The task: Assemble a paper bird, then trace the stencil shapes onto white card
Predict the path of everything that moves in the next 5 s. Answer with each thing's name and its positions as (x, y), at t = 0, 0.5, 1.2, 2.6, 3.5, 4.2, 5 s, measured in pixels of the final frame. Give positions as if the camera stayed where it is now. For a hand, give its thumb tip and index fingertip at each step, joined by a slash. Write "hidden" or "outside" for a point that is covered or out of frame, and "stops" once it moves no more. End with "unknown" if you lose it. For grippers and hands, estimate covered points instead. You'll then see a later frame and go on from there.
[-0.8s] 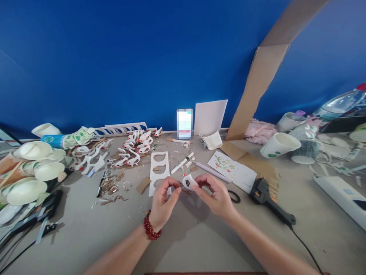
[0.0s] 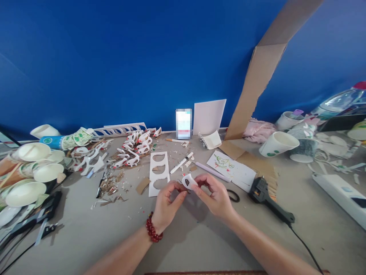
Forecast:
white paper bird with cardboard base: (188, 183) (188, 182) (185, 186) (187, 188) (187, 187) (196, 211) (185, 191)
left hand: (186, 190)/(186, 194) (179, 185)/(177, 182) (179, 184)/(178, 182) (177, 188)/(180, 187) (178, 185)/(181, 186) (186, 195)/(192, 197) (179, 193)/(182, 194)
right hand: (195, 185)/(195, 186) (195, 183)/(194, 183) (193, 184)/(189, 177) (200, 190)/(190, 184) (194, 188)/(193, 189) (195, 204)/(186, 192) (192, 193)/(193, 189)

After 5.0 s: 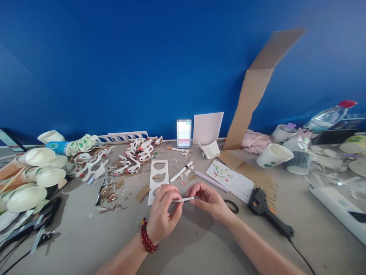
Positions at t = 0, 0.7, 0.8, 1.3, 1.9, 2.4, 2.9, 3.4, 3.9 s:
white paper bird with cardboard base: (184, 199) (173, 191) (172, 189) (169, 189) (168, 188) (186, 203) (185, 205) (177, 192) (175, 194)
black-handled scissors: (229, 206) (219, 207) (219, 206) (211, 200) (190, 193) (200, 186) (193, 205) (206, 193) (206, 198)
left hand: (179, 201)/(182, 203) (172, 192)/(173, 193) (169, 190)/(172, 191) (168, 190)/(170, 191) (165, 193)/(167, 194) (186, 212)/(193, 210) (186, 207)/(188, 204) (170, 191)/(171, 190) (171, 193)/(173, 193)
right hand: (191, 201)/(192, 198) (228, 208)/(229, 203) (229, 210)/(226, 205) (226, 204)/(224, 203) (194, 205)/(192, 196) (192, 196)/(199, 190) (196, 209)/(195, 202) (205, 199)/(213, 196) (212, 204)/(221, 203)

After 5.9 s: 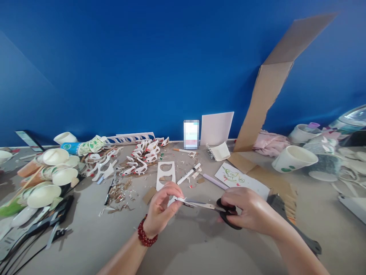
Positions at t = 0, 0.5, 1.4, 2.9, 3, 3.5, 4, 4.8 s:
white paper bird with cardboard base: (184, 201) (184, 201) (186, 202) (205, 197) (210, 190) (209, 183) (210, 181) (210, 180)
white stencil with three cutouts: (166, 178) (166, 178) (166, 178) (166, 178) (166, 178) (176, 187) (177, 185) (177, 190)
left hand: (180, 200)/(183, 200) (181, 200)/(183, 201) (180, 193)/(180, 189) (187, 198)/(191, 198) (178, 189)/(181, 185) (174, 177)/(173, 167) (169, 181)/(168, 175) (175, 180)/(169, 167)
right hand: (221, 213)/(234, 214) (221, 212)/(234, 214) (226, 209)/(229, 207) (214, 196)/(212, 197) (218, 187)/(217, 189) (217, 184)/(216, 188) stops

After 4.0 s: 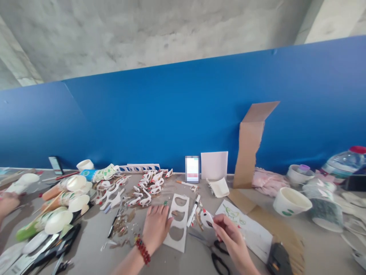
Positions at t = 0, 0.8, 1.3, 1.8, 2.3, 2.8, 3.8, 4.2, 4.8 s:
white paper bird with cardboard base: (206, 218) (207, 218) (174, 183) (172, 180) (171, 178) stops
black-handled scissors: (213, 251) (213, 251) (213, 251) (213, 251) (213, 251) (213, 251) (213, 251) (213, 251) (202, 248)
white stencil with three cutouts: (177, 221) (178, 226) (177, 225) (177, 225) (177, 225) (177, 225) (177, 227) (178, 221) (187, 251)
left hand: (171, 215)/(170, 209) (176, 215)/(172, 199) (166, 226)/(169, 214) (165, 229)/(168, 216) (166, 228)/(168, 215) (166, 228)/(168, 215) (173, 264)/(178, 230) (177, 261)/(179, 229) (180, 239)/(190, 223)
right hand: (215, 222)/(214, 226) (215, 222)/(215, 225) (181, 182)/(180, 184) unknown

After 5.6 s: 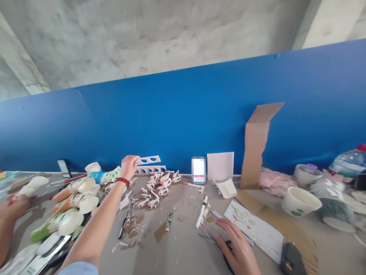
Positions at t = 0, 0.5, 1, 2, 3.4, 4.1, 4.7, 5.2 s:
white stencil with three cutouts: (147, 160) (148, 166) (147, 166) (147, 165) (151, 168) (155, 169) (152, 171) (152, 171)
left hand: (138, 160)/(141, 159) (139, 162)/(142, 162) (138, 163)/(140, 163) (137, 162)/(140, 162) (147, 171)/(151, 166) (149, 171)/(153, 165) (205, 167)/(209, 163) (217, 156)/(219, 158)
right hand: (218, 236)/(217, 225) (218, 233)/(216, 227) (217, 233)/(215, 229) (219, 232)/(216, 230) (218, 231)/(215, 232) (218, 231)/(215, 233) (218, 236)/(214, 240) (220, 236)/(217, 240)

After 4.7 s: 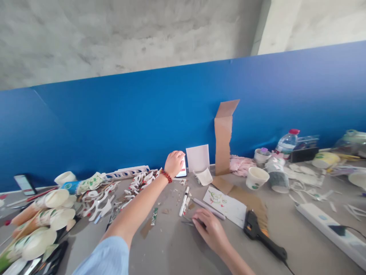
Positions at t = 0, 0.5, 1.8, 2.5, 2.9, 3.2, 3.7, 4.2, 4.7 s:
blank white card: (198, 158) (198, 158) (186, 263) (182, 261) (180, 258) (180, 253) (177, 245) stops
left hand: (183, 161)/(187, 156) (193, 150)/(195, 151) (168, 229)/(170, 228) (181, 274)/(184, 248) outside/(189, 254) outside/(186, 252) (160, 237)/(163, 220) (136, 167)/(136, 163) (134, 169)/(134, 166)
right hand: (196, 219)/(193, 223) (198, 218)/(196, 222) (197, 251)/(191, 236) (196, 256)/(191, 241) (195, 254)/(192, 238) (197, 254)/(192, 242) (197, 255)/(193, 242) (197, 252)/(193, 240) (197, 250)/(193, 239)

